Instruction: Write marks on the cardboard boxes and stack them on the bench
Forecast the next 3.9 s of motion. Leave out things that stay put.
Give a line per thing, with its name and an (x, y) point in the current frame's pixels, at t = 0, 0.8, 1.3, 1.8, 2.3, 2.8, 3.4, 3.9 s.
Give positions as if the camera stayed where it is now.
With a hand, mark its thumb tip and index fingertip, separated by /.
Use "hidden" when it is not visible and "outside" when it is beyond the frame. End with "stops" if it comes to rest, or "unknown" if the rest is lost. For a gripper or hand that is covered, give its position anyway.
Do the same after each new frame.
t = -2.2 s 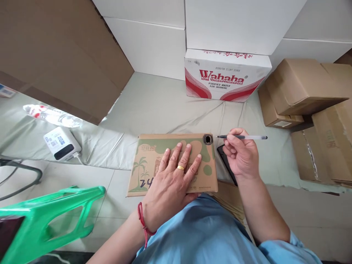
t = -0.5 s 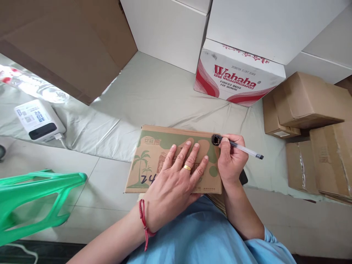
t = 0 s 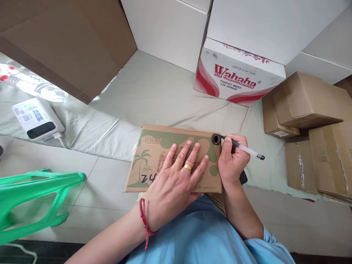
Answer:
green-printed coconut carton marked 2422: (175, 159) (175, 160) (176, 160) (176, 159) (176, 160) (177, 161) (181, 159) (184, 160)
black and clear pen: (242, 147) (247, 152) (243, 151) (243, 150) (253, 161) (264, 162) (267, 157) (267, 157)
black smartphone: (243, 177) (243, 177) (243, 177) (243, 177) (243, 177) (243, 177) (233, 164) (241, 170)
left hand: (203, 191)/(208, 157) (203, 190)/(208, 157) (204, 190)/(208, 157) (204, 191)/(208, 157) (201, 191)/(207, 158) (201, 190)/(206, 158) (207, 184)/(207, 153) (195, 188)/(199, 152)
right hand: (228, 138)/(225, 140) (231, 144)/(228, 147) (225, 143)/(221, 145) (225, 144)/(221, 147) (246, 150)/(245, 143) (269, 167)/(272, 157) (225, 172)/(239, 165) (232, 175)/(241, 163)

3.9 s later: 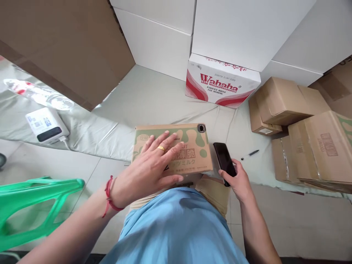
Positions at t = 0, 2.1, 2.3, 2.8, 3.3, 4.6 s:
green-printed coconut carton marked 2422: (172, 153) (170, 151) (165, 141) (139, 97) (137, 75) (137, 75)
black smartphone: (224, 161) (230, 157) (230, 157) (230, 157) (230, 154) (234, 158)
left hand: (182, 177)/(185, 146) (131, 130)/(138, 131) (130, 135)/(133, 133) (143, 129)/(140, 132) (166, 117)/(162, 119) (216, 157)/(218, 157)
right hand: (220, 169)/(229, 159) (194, 167)/(199, 155) (189, 152)/(195, 144) (165, 121)/(166, 116) (224, 161)/(220, 165) outside

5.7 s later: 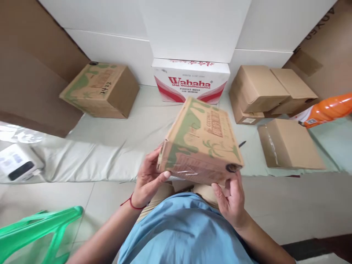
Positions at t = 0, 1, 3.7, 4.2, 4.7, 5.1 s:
green-printed coconut carton: (201, 143) (155, 156) (138, 165) (140, 160) (154, 158) (158, 159)
left hand: (169, 174)/(162, 152) (113, 172)/(115, 159) (108, 166)/(116, 164) (103, 182)/(106, 185) (121, 175)/(126, 188) (111, 181)/(124, 184)
right hand: (209, 184)/(216, 164) (193, 134)/(188, 131) (190, 177)/(192, 152) (188, 170)/(192, 145) (183, 151)/(186, 138) (194, 154)/(193, 147)

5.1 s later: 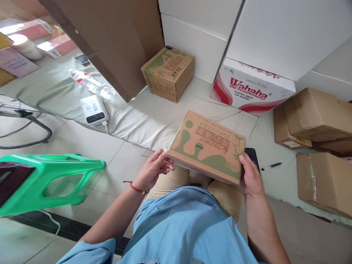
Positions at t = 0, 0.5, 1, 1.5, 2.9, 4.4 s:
green-printed coconut carton: (208, 148) (214, 146) (181, 134) (181, 130) (210, 123) (213, 149)
black and clear pen: (274, 165) (274, 165) (274, 165) (274, 165) (267, 163) (321, 128)
left hand: (170, 151)/(169, 158) (176, 154)/(177, 161) (166, 144)/(168, 150) (175, 140)/(180, 139) (260, 146)/(259, 124) (254, 170)/(258, 151)
right hand: (240, 155)/(234, 149) (249, 159)/(240, 155) (228, 174)/(222, 155) (229, 151)/(221, 143) (276, 168)/(273, 168) (281, 117)/(273, 123)

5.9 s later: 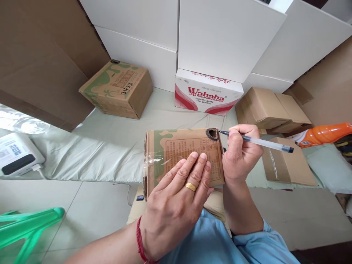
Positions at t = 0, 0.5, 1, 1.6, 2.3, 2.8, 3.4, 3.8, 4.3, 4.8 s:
green-printed coconut carton: (184, 161) (185, 162) (185, 162) (181, 141) (171, 134) (195, 124) (195, 121) (193, 121) (191, 118) (186, 116)
black and clear pen: (257, 142) (259, 146) (249, 142) (255, 150) (249, 158) stops
black smartphone: (227, 167) (227, 167) (227, 167) (227, 167) (227, 167) (225, 165) (223, 164) (222, 162) (235, 158) (233, 142)
left hand: (212, 186)/(212, 164) (212, 187)/(212, 165) (211, 187)/(212, 166) (207, 163)/(206, 144) unknown
right hand: (235, 131)/(230, 137) (233, 134)/(229, 141) (223, 130)/(218, 136) (247, 143)/(245, 141) (245, 160)/(241, 158) (217, 146)/(219, 127) (223, 177)/(239, 167) (219, 173)/(233, 163) (225, 169)/(245, 159) (218, 158)/(251, 147)

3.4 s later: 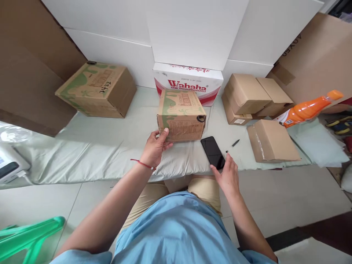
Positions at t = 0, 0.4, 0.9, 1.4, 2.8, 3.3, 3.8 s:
green-printed coconut carton: (181, 115) (180, 115) (177, 112) (172, 111) (177, 112) stops
black smartphone: (213, 153) (212, 152) (219, 143) (211, 126) (216, 129) stops
left hand: (169, 127)/(165, 131) (166, 125)/(164, 132) (162, 117)/(159, 128) (163, 118)/(164, 126) (163, 124)/(150, 122) (172, 134)/(178, 123) (177, 134)/(178, 123)
right hand: (213, 164)/(228, 154) (209, 162)/(223, 151) (209, 155)/(228, 143) (195, 142)/(224, 126) (203, 140)/(226, 130) (200, 140)/(223, 130) (201, 143)/(226, 132)

